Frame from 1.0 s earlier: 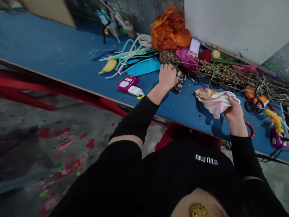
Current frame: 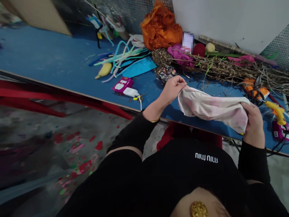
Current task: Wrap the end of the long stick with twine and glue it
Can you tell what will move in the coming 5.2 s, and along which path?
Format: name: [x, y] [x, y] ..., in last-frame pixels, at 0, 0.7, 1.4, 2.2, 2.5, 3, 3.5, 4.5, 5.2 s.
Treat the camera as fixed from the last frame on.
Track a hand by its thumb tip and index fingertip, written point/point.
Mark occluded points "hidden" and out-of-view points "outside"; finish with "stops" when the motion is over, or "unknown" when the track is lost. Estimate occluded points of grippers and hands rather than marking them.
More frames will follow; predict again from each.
round white cloth with pink stains: [213, 108] [203, 94] [202, 100] [198, 95] stops
dark floral patterned cloth: [165, 74] [165, 74] [165, 74] [172, 76] [170, 75] [177, 69] [210, 102] [211, 100] [212, 101]
left hand: [185, 84]/[184, 85] [185, 94]/[184, 95] [181, 107]/[181, 109] [174, 84]/[170, 72] [162, 75]/[165, 72] [170, 65]/[171, 62] [196, 100]/[204, 95] [195, 116]/[198, 116] [197, 117]/[199, 117]
right hand: [239, 104]/[239, 101] [219, 107]/[220, 102] [223, 116]/[221, 114] [197, 108]/[198, 97] [197, 107]/[198, 97] [196, 108]/[197, 98] [224, 100]/[221, 96] [223, 95]/[222, 97] [226, 94]/[225, 93]

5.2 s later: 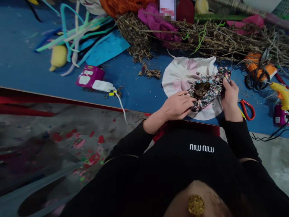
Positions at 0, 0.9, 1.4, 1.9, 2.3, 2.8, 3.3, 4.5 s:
dark floral patterned cloth: [208, 90] [202, 91] [203, 91] [198, 101] [197, 102] [202, 95] [205, 92] [211, 90]
small clump of dried leaves: [150, 72] [154, 71] [146, 69] [194, 84] [194, 85] [182, 76] hidden hidden
left hand: [190, 109]/[193, 109] [162, 73]/[147, 62] [153, 72]/[148, 58] [194, 91]/[203, 64] [201, 86]/[202, 81] [183, 73]/[186, 71] unknown
right hand: [225, 78]/[224, 76] [200, 105]/[199, 104] [199, 106]/[199, 103] [203, 85]/[201, 82] [203, 82]/[204, 87] [226, 80]/[225, 86] [225, 88]/[225, 93] [223, 100]/[222, 99]

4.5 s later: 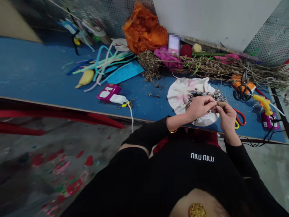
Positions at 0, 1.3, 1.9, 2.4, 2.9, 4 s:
dark floral patterned cloth: [205, 97] [202, 101] [206, 98] [199, 101] [157, 81] [157, 80]
left hand: [215, 104]/[217, 106] [199, 113]/[196, 92] [205, 99]/[203, 97] [202, 92]/[204, 96] [158, 79]/[158, 75] [195, 92]/[195, 92]
right hand: [216, 106]/[215, 106] [213, 98]/[209, 97] [217, 88]/[219, 90] [201, 98]/[200, 97] [214, 107]/[211, 106] [229, 120]/[229, 114]

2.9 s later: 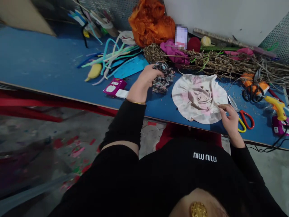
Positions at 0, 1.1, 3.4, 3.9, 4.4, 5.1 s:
dark floral patterned cloth: [163, 77] [154, 75] stops
tangled length of twine: hidden hidden outside outside [177, 19] [240, 69]
left hand: [164, 75]/[164, 70] [201, 91]/[201, 91] [272, 76]/[276, 57] outside outside/[169, 11] [253, 54]/[244, 64]
right hand: [220, 108]/[217, 107] [235, 123]/[237, 116] outside [248, 89]/[246, 91] outside [262, 67]/[255, 63]

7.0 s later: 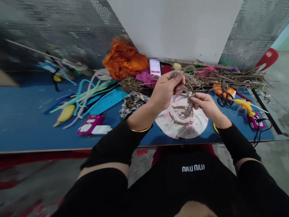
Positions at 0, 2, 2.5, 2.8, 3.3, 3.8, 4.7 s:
tangled length of twine: [183, 87] [174, 61] stops
black-handled scissors: [224, 96] [224, 96] [225, 93] [225, 93] [213, 105] [213, 112] [209, 111]
right hand: [188, 100]/[188, 103] [204, 101]/[203, 101] [222, 101]/[221, 99] [225, 99]/[226, 96] [218, 112]/[216, 111] [203, 117]/[200, 109] [207, 121]/[204, 116]

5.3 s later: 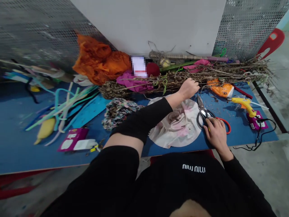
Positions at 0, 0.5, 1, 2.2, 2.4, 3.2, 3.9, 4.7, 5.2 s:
yellow hot glue gun: [245, 105] [245, 105] [245, 105] [274, 93] outside [279, 94] [253, 102] stops
thin short strand of twine: [199, 86] [162, 33] [162, 55] hidden hidden hidden hidden hidden hidden
left hand: [197, 88]/[196, 91] [149, 13]/[153, 14] [166, 53]/[161, 50] [176, 111]/[178, 110] stops
right hand: [205, 126]/[206, 119] [204, 126]/[206, 119] [203, 126]/[205, 120] [274, 106]/[281, 104] outside unknown

